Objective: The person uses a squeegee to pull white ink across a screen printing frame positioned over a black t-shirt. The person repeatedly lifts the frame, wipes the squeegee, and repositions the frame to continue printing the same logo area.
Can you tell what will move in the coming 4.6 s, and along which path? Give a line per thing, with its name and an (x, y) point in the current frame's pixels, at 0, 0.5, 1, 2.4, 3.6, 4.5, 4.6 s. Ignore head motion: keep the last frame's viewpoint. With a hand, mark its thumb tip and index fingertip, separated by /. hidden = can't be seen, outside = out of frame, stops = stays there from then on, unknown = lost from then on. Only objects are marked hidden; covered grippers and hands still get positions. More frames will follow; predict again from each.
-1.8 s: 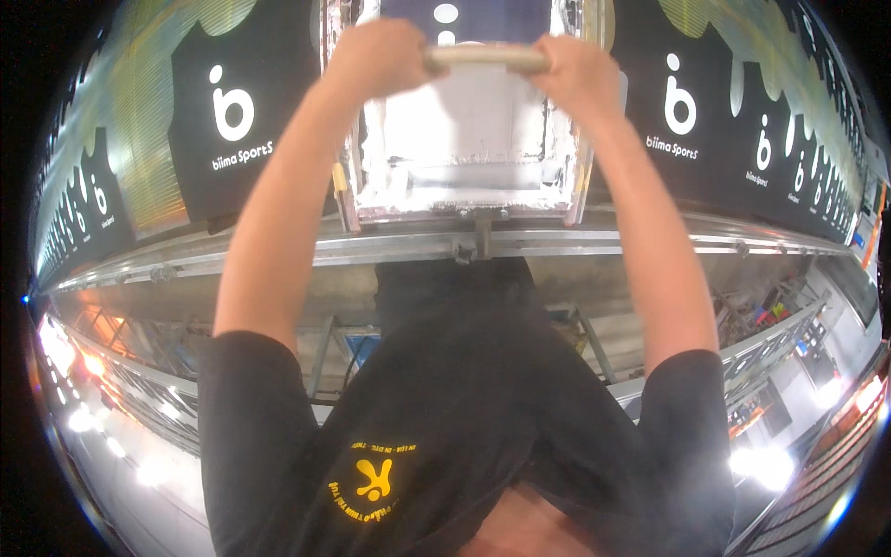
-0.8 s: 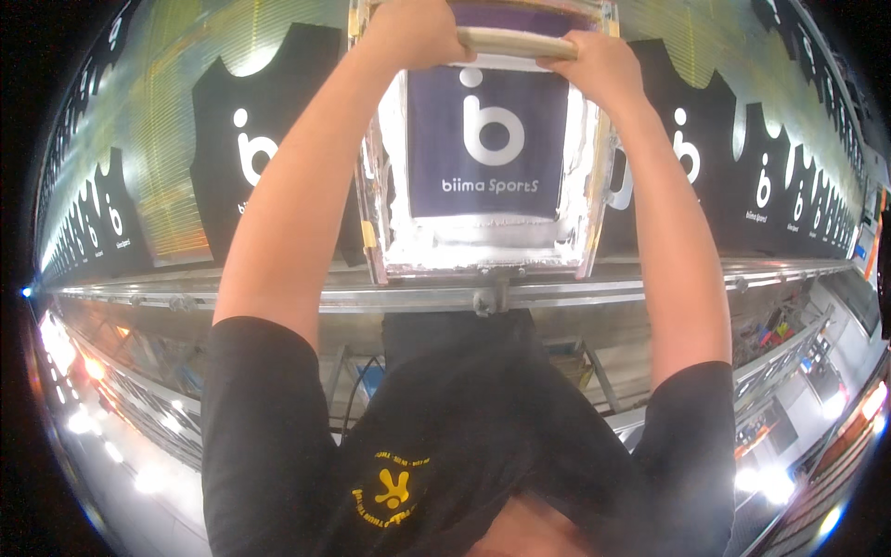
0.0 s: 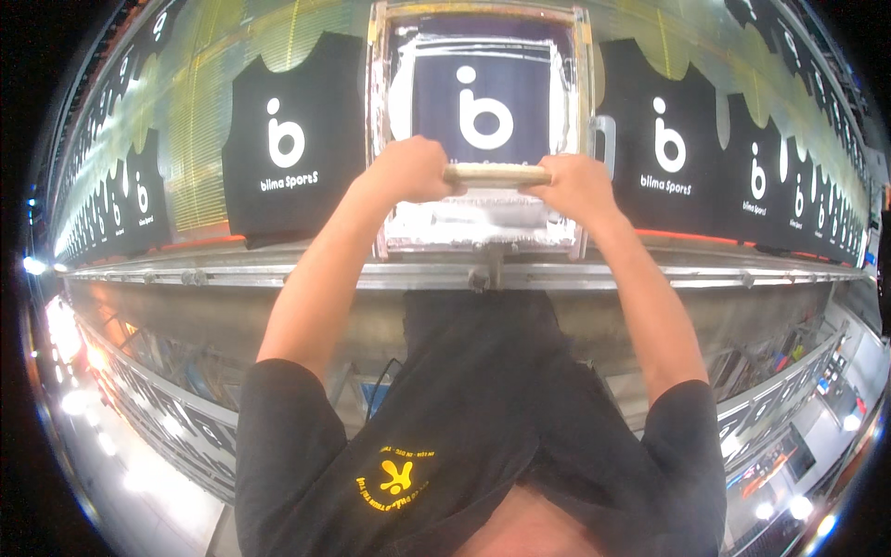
wooden-handled squeegee: (494, 175) (493, 52) (490, 201) (498, 58) (216, 171) (258, 126) (262, 129)
screen printing frame: (482, 123) (482, 123) (482, 123) (491, 122) (271, 152) (286, 154) (286, 155)
left hand: (454, 194)/(430, 186) (465, 64)/(440, 54) (455, 210)/(439, 196) (491, 69)/(476, 59) (225, 196)/(223, 200) (256, 153)/(248, 156) (259, 159)/(251, 161)
right hand: (521, 191)/(542, 181) (526, 62)/(543, 57) (526, 212)/(541, 198) (622, 117)/(616, 123) (409, 111)/(421, 104) (377, 123)/(404, 109) (377, 123)/(404, 108)

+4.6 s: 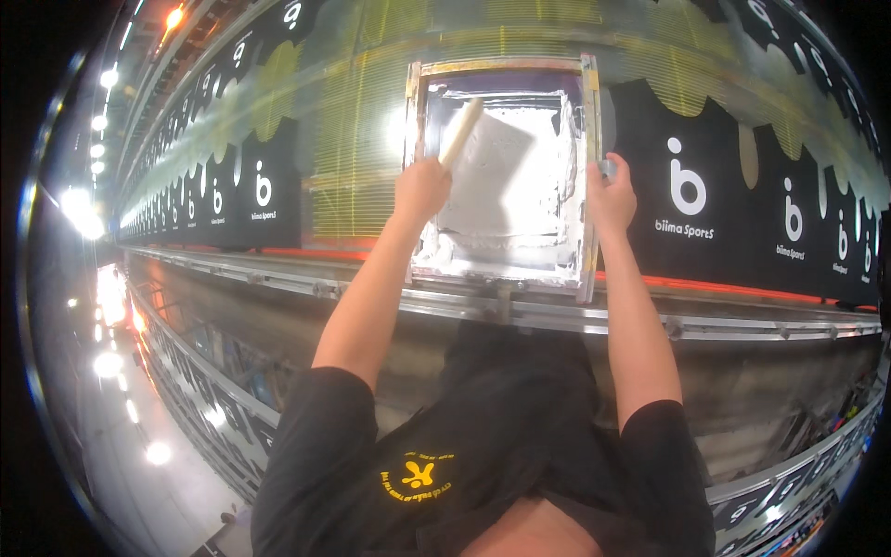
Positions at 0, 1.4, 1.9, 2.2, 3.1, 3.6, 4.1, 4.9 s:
wooden-handled squeegee: (454, 142) (502, 151) (499, 236) (499, 138) (501, 235) (503, 130) (508, 114) (506, 248)
left hand: (449, 173)/(435, 173) (481, 164)/(461, 152) (462, 239)/(456, 228) (474, 153)/(455, 149) (463, 243)/(461, 227) (478, 145)/(456, 142) (483, 129)/(464, 120) (483, 255)/(492, 242)
right hand: (591, 165)/(609, 156) (532, 162)/(552, 153) (537, 248)/(542, 234) (536, 151)/(551, 143) (543, 248)/(543, 235) (536, 143)/(552, 136) (537, 127)/(554, 118) (627, 163)/(634, 160)

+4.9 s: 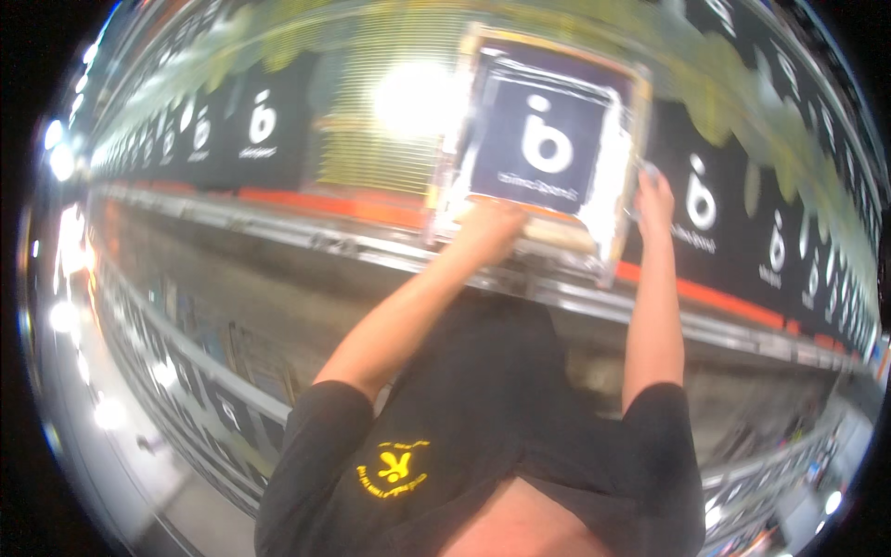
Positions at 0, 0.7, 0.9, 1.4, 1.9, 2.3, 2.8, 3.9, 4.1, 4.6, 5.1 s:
wooden-handled squeegee: (529, 230) (318, 183) (279, 179) (266, 181) (283, 78) (277, 122) (258, 191) (283, 83) (274, 123) (265, 186) (288, 83)
screen printing frame: (540, 153) (291, 117) (270, 126) (265, 132) (276, 130) stops
left hand: (505, 233)/(516, 222) (318, 197)/(310, 176) (279, 189)/(271, 175) (263, 189)/(262, 178) (281, 89)/(279, 78) (274, 132)/(273, 121) (245, 197)/(250, 180) (267, 94)/(266, 88) (258, 130)/(259, 122) (247, 189)/(250, 182) (270, 97)/(269, 94)
right hand: (648, 170)/(652, 169) (417, 81)/(440, 71) (359, 105)/(377, 97) (330, 124)/(351, 113) (335, 124)/(357, 114) (335, 123)/(359, 113) (342, 117)/(363, 103) (301, 93)/(314, 85) (293, 132)/(302, 126) (282, 191)/(284, 185) (301, 89)/(315, 81)

